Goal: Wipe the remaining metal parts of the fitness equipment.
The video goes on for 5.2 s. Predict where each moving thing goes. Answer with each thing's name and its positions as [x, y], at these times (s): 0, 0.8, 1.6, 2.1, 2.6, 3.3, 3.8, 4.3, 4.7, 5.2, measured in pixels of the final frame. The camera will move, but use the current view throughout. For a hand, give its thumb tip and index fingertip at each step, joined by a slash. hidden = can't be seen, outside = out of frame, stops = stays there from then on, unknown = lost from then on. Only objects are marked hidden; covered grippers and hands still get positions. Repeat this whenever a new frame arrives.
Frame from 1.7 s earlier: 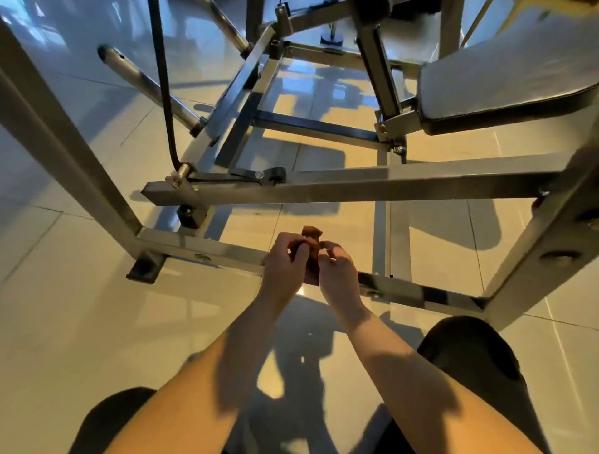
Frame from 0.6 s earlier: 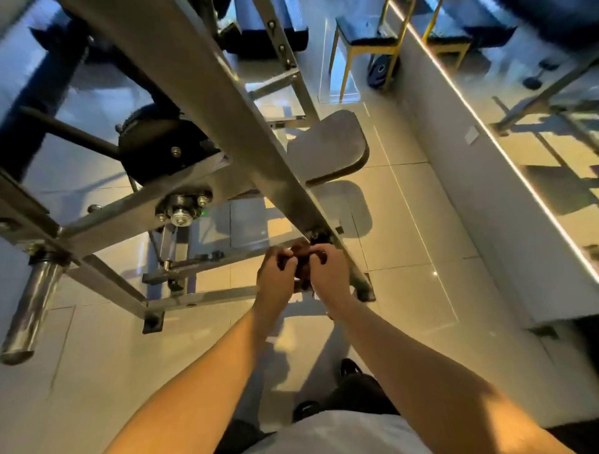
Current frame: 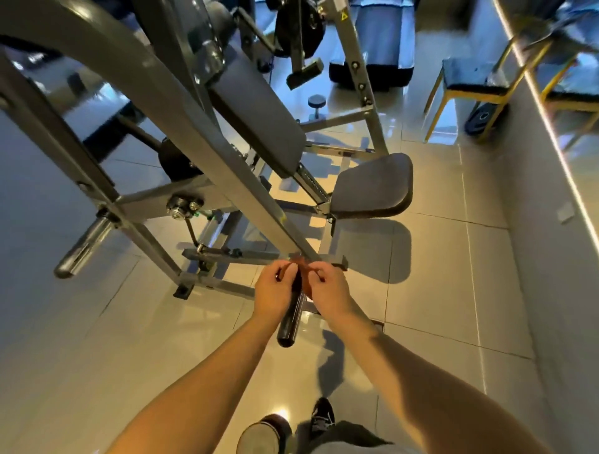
reddish-brown cleaning cloth: [301, 273] [373, 293] [321, 249] [317, 251] [319, 254] [331, 265] [324, 262] [326, 265] [313, 271] [323, 264]
left hand: [294, 265]/[299, 270] [368, 302]/[373, 294] [323, 275]/[328, 266] [319, 271]/[324, 263] [324, 270]/[330, 261] [331, 276]/[323, 268] [332, 279]/[326, 272] [335, 281]/[322, 274] [331, 286]/[335, 279] [337, 285]/[332, 276]
right hand: [312, 271]/[303, 271] [379, 290]/[367, 286] [322, 257]/[317, 254] [322, 259]/[317, 256] [325, 261]/[317, 258] [335, 267]/[325, 266] [329, 273]/[320, 271] [331, 272]/[322, 268] [323, 279]/[318, 282] [329, 272]/[319, 266]

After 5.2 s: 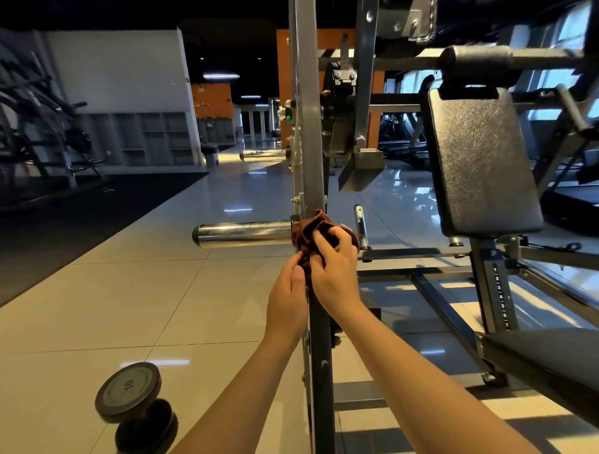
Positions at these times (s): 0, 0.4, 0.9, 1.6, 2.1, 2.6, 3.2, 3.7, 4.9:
reddish-brown cleaning cloth: [316, 231] [312, 213] [313, 219] [315, 224] [311, 167] [309, 103] [313, 183] [316, 261] [323, 336]
left hand: [298, 265]/[307, 251] [297, 237]/[301, 223] [285, 249]/[290, 239] [300, 239]/[307, 227] [298, 182]/[302, 167] [290, 96]/[303, 100] [299, 208]/[307, 197] [299, 270]/[312, 262] [305, 348]/[321, 344]
right hand: [314, 251]/[313, 230] [308, 230]/[306, 206] [302, 242]/[296, 216] [316, 241]/[316, 216] [314, 178]/[314, 157] [311, 105]/[314, 91] [316, 192]/[311, 172] [316, 276]/[316, 255] [325, 345]/[317, 328]

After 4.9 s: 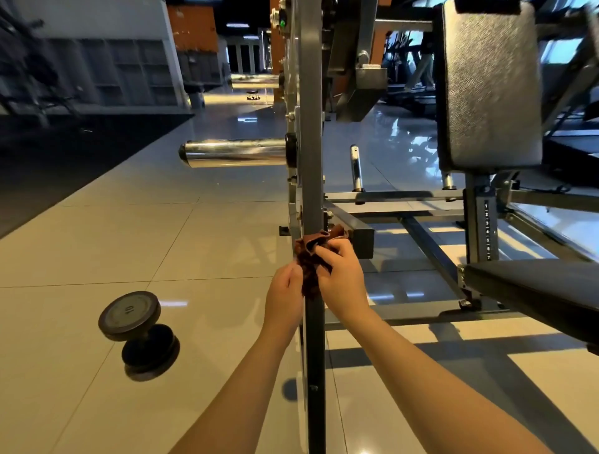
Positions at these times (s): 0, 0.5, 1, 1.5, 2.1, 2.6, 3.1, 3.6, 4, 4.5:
reddish-brown cleaning cloth: [316, 254] [317, 238] [308, 236] [310, 254] [315, 269] [320, 286] [315, 279] [319, 290] [319, 313] [319, 314]
left hand: [299, 263]/[315, 259] [292, 248]/[306, 242] [292, 259]/[300, 247] [292, 275]/[297, 263] [294, 287]/[308, 281] [300, 305]/[314, 299] [296, 302]/[309, 295] [295, 304]/[303, 293] [301, 309]/[307, 297] [302, 312]/[309, 302]
right hand: [319, 262]/[311, 246] [318, 257]/[314, 233] [310, 251]/[310, 222] [314, 264]/[311, 251] [315, 273]/[317, 257] [318, 291]/[323, 281] [316, 276]/[317, 268] [319, 286]/[322, 277] [323, 317]/[317, 303] [321, 323]/[315, 307]

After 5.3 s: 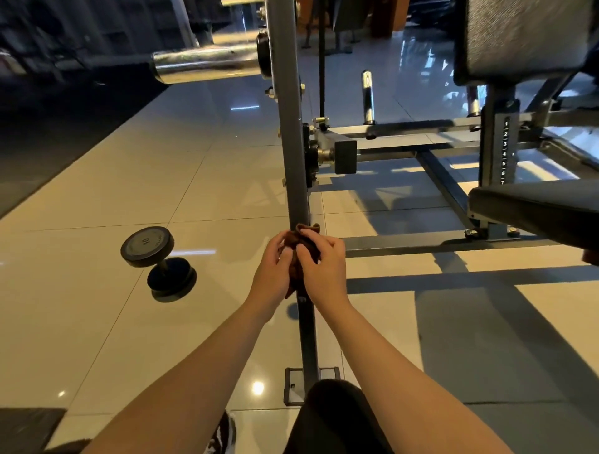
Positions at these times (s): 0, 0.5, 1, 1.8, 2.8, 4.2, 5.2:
reddish-brown cleaning cloth: [300, 249] [276, 266] [281, 252] [291, 294] [292, 285] [295, 322] [295, 308]
left hand: [287, 245]/[292, 231] [264, 271]/[270, 250] [278, 254]/[286, 247] [292, 299]/[295, 287] [303, 284]/[295, 278] [301, 323]/[303, 311] [302, 323]/[305, 304]
right hand: [303, 244]/[304, 230] [304, 266]/[299, 253] [302, 274]/[303, 262] [303, 296]/[304, 285] [311, 296]/[308, 288] [318, 312]/[311, 304] [313, 315]/[308, 302]

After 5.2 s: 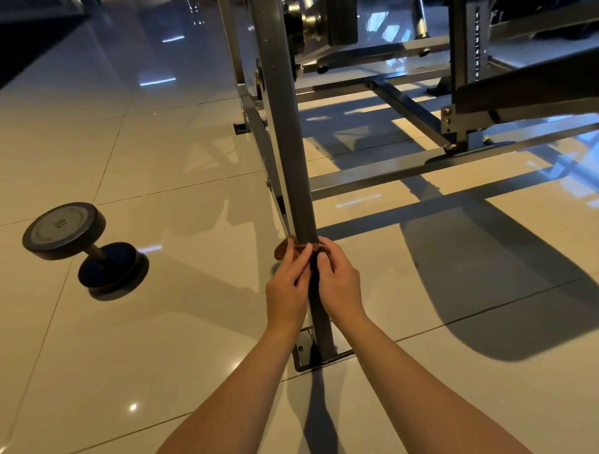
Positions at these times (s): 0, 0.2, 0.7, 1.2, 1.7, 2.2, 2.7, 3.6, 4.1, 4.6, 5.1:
reddish-brown cleaning cloth: [296, 251] [293, 272] [296, 285] [305, 288] [306, 298] [310, 294] [331, 272] [316, 201] [302, 129] [298, 98] [310, 20]
left hand: [309, 267]/[308, 244] [312, 284]/[313, 264] [313, 293]/[320, 281] [312, 292]/[317, 284] [310, 297]/[310, 292] [311, 288]/[314, 278] [309, 270]/[305, 252] [306, 197]/[302, 181] [287, 132]/[288, 120] [278, 88]/[278, 77] [298, 15]/[290, 11]
right hand: [323, 252]/[314, 238] [324, 259]/[316, 244] [321, 275]/[314, 259] [328, 281]/[321, 269] [330, 297]/[324, 286] [330, 296]/[327, 290] [348, 258]/[342, 245] [316, 202]/[312, 188] [304, 130]/[296, 117] [297, 96]/[288, 84] [318, 3]/outside

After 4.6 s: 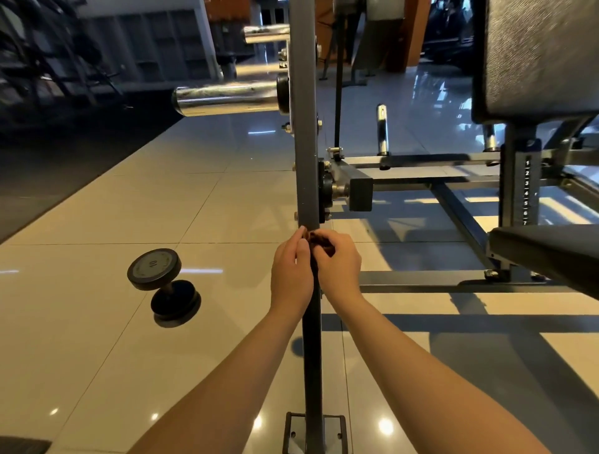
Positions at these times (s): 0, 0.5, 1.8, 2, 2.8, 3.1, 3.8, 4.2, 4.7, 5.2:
reddish-brown cleaning cloth: [318, 242] [323, 213] outside outside outside outside outside outside outside outside
left hand: [301, 239]/[307, 226] [315, 210]/[316, 199] outside outside outside outside outside outside outside outside
right hand: [317, 241]/[313, 230] [329, 206]/[324, 196] outside outside outside outside outside outside outside outside

